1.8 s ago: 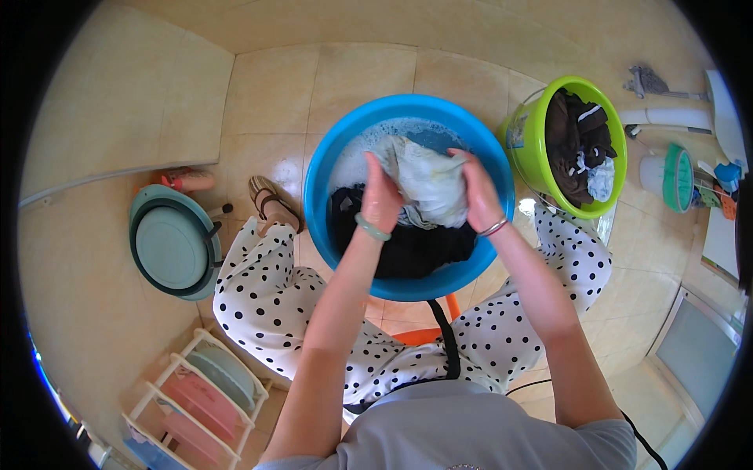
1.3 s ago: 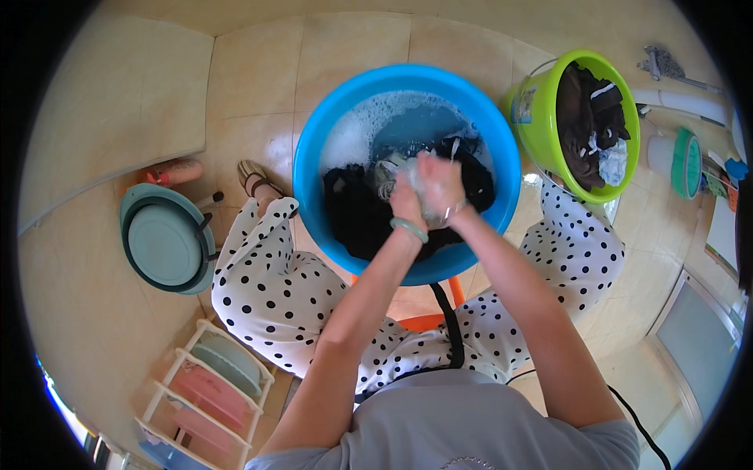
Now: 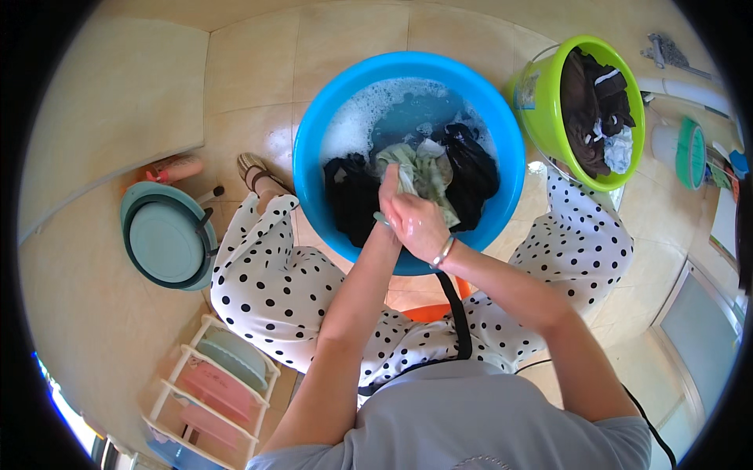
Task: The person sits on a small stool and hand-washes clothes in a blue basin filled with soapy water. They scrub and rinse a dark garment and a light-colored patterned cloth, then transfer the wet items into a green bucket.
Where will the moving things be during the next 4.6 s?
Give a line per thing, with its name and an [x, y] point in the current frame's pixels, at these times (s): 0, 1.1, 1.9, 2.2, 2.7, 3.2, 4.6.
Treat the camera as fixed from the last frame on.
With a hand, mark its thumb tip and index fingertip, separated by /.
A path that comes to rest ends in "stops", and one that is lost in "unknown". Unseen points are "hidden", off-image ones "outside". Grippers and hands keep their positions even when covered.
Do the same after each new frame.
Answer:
light patterned cloth: [420, 176] [427, 177] [404, 153] [434, 161] [440, 159] [425, 181] [433, 208]
left hand: [400, 164]/[422, 162] [403, 162]/[425, 156] [321, 146]/[340, 133] [375, 172]/[356, 163] [412, 161]/[412, 146] [390, 128]/[414, 136] [410, 162]/[420, 170]
right hand: [390, 199]/[401, 203] [416, 150]/[422, 150] [482, 126]/[475, 129] [508, 122]/[499, 122] [476, 165]/[483, 133] [393, 237]/[386, 204] [417, 159]/[425, 165]

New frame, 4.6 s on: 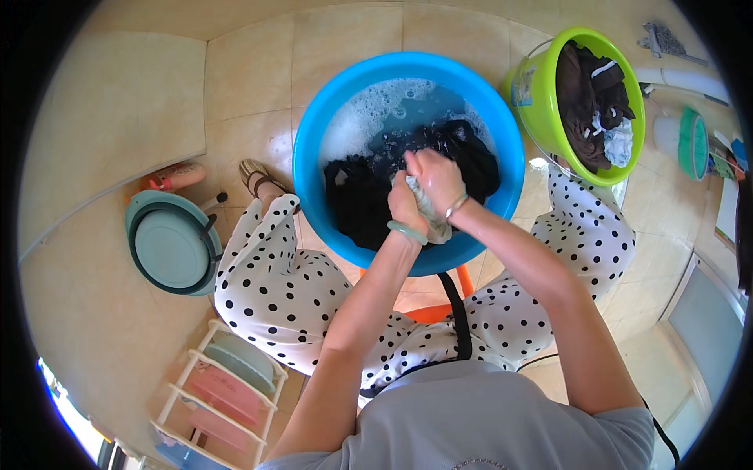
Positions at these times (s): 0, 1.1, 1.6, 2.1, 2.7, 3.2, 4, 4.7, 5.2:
light patterned cloth: [427, 209] [420, 190] [433, 184] [397, 174] [394, 153] [414, 182] [409, 181] [403, 183] [401, 185]
left hand: [403, 165]/[413, 173] [376, 163]/[382, 174] [419, 193]/[410, 155] [341, 153]/[361, 151] [326, 148]/[347, 129] [391, 149]/[434, 127] [387, 169]/[403, 168] [402, 170]/[416, 170] [407, 172]/[415, 172]
right hand: [408, 162]/[417, 167] [372, 217]/[385, 220] [418, 159]/[423, 166] [471, 141]/[463, 139] [437, 159]/[434, 130] [407, 219]/[397, 193] [384, 200]/[394, 201] [406, 153]/[412, 163] [406, 159]/[413, 167]

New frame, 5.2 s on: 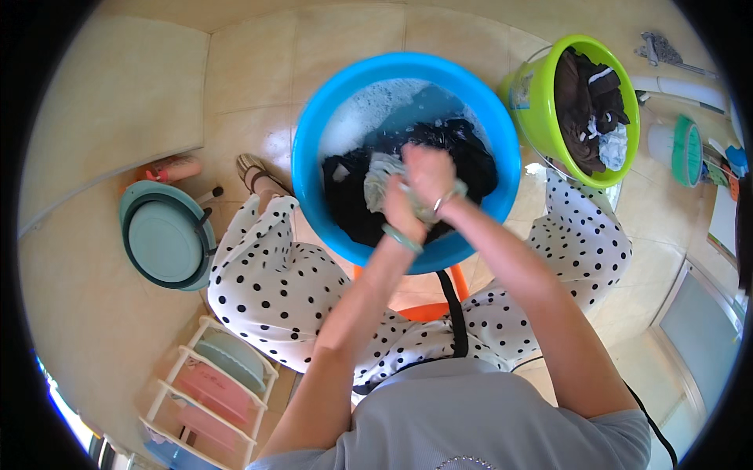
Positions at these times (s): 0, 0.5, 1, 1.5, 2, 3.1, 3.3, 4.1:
light patterned cloth: [398, 183] [398, 183] [400, 184] [400, 188] [398, 181] [385, 174] [406, 171] [403, 182]
left hand: [404, 170]/[413, 171] [404, 173]/[417, 170] [407, 174]/[420, 171] [408, 166]/[421, 172] [380, 146]/[385, 145] [387, 167]/[393, 174] [375, 167]/[385, 177] [397, 169]/[405, 170]
right hand: [404, 158]/[411, 166] [408, 152]/[415, 162] [416, 155]/[420, 165] [419, 146]/[422, 155] [412, 208]/[395, 177] [394, 163]/[403, 162] [376, 182]/[384, 177] [407, 140]/[416, 152]

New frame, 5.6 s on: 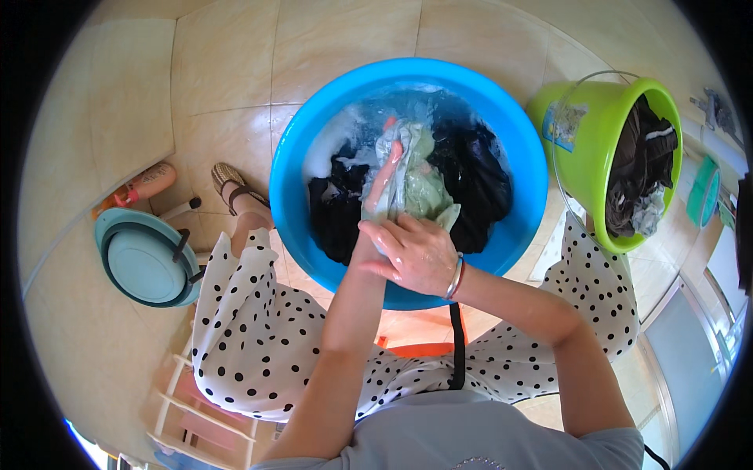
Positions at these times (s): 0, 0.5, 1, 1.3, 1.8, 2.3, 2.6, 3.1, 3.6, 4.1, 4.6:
light patterned cloth: [412, 176] [376, 188] [407, 186] [401, 165] [420, 169] [399, 171] [410, 187] [420, 182] [457, 177] [437, 183] [396, 150]
left hand: [388, 144]/[413, 130] [385, 162]/[404, 152] [370, 145]/[361, 129] [381, 132]/[397, 124] [378, 159]/[401, 149] [350, 141]/[347, 131] [363, 126]/[378, 133] [397, 160]/[418, 149] [445, 209]/[388, 151] [383, 179]/[393, 181] [386, 154]/[355, 117]
right hand: [368, 262]/[373, 238] [385, 153]/[394, 159] [424, 135]/[426, 124] [380, 221]/[375, 211] [367, 193]/[380, 197] [410, 130]/[420, 106] [416, 131]/[423, 116] [358, 220]/[376, 219] [507, 145]/[482, 146] [485, 194]/[494, 147] [420, 139]/[432, 98]

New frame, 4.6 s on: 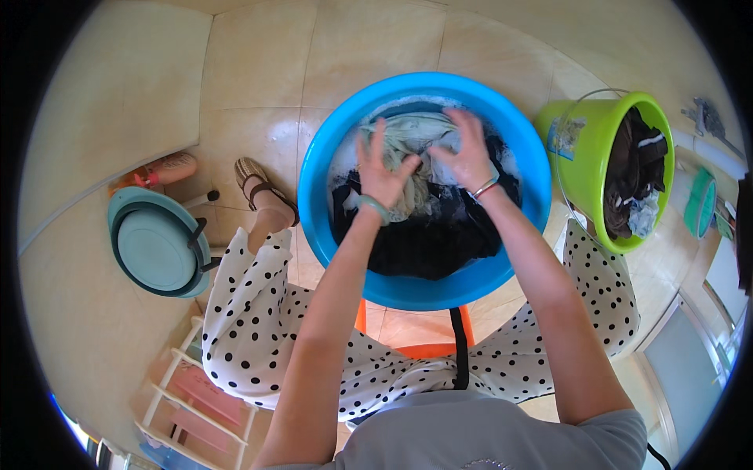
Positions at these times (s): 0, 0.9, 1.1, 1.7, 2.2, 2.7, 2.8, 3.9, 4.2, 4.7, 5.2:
light patterned cloth: [414, 155] [435, 187] [441, 197] [437, 189] [424, 198] [421, 188] [412, 181] [404, 188] [446, 205] [442, 200] [427, 201]
left hand: [404, 159]/[379, 123] [393, 162]/[426, 163] [411, 175]/[424, 173] [374, 159]/[393, 166] [421, 179]/[427, 163] [423, 186]/[439, 190] [424, 187]/[432, 194] [413, 204]/[427, 210] [399, 193]/[423, 184] [418, 186]/[427, 171] [434, 194]/[447, 194]
right hand: [437, 146]/[450, 110] [376, 236]/[385, 223] [442, 167]/[445, 166] [465, 174]/[470, 158] [446, 245]/[425, 226] [444, 180]/[452, 188] [428, 208]/[438, 212] [401, 241]/[405, 231] [487, 190]/[483, 192] [475, 228]/[470, 183] [451, 191]/[458, 204]

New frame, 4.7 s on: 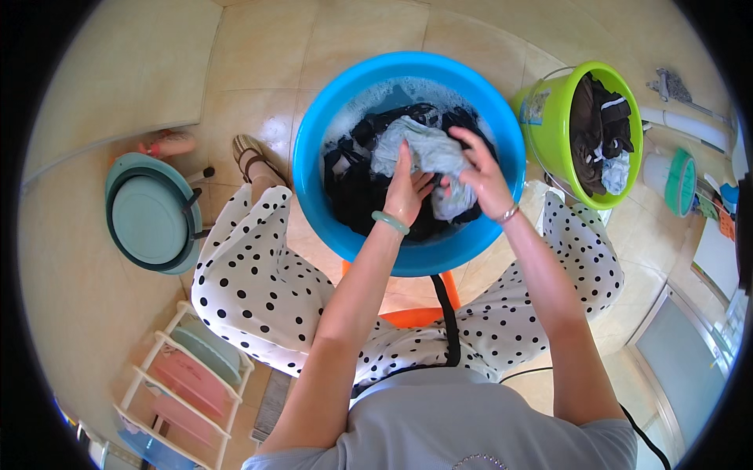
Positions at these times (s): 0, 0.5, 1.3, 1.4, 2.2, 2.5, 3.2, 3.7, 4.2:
light patterned cloth: [426, 157] [413, 165] [417, 169] [417, 168] [438, 160] [447, 172] [437, 181] [445, 186] [445, 182]
left hand: [405, 144]/[412, 139] [419, 158]/[431, 161] [420, 170]/[432, 170] [420, 170]/[432, 170] [474, 200]/[476, 189] [424, 173]/[418, 143] [410, 149]/[426, 147] [406, 170]/[417, 177] [409, 173]/[421, 175]
right hand: [456, 178]/[449, 139] [434, 153]/[441, 168] [436, 150]/[442, 157] [435, 150]/[441, 159] [475, 172]/[471, 150] [473, 180]/[460, 136] [391, 219]/[393, 211] [400, 196]/[411, 197] [402, 190]/[409, 190]

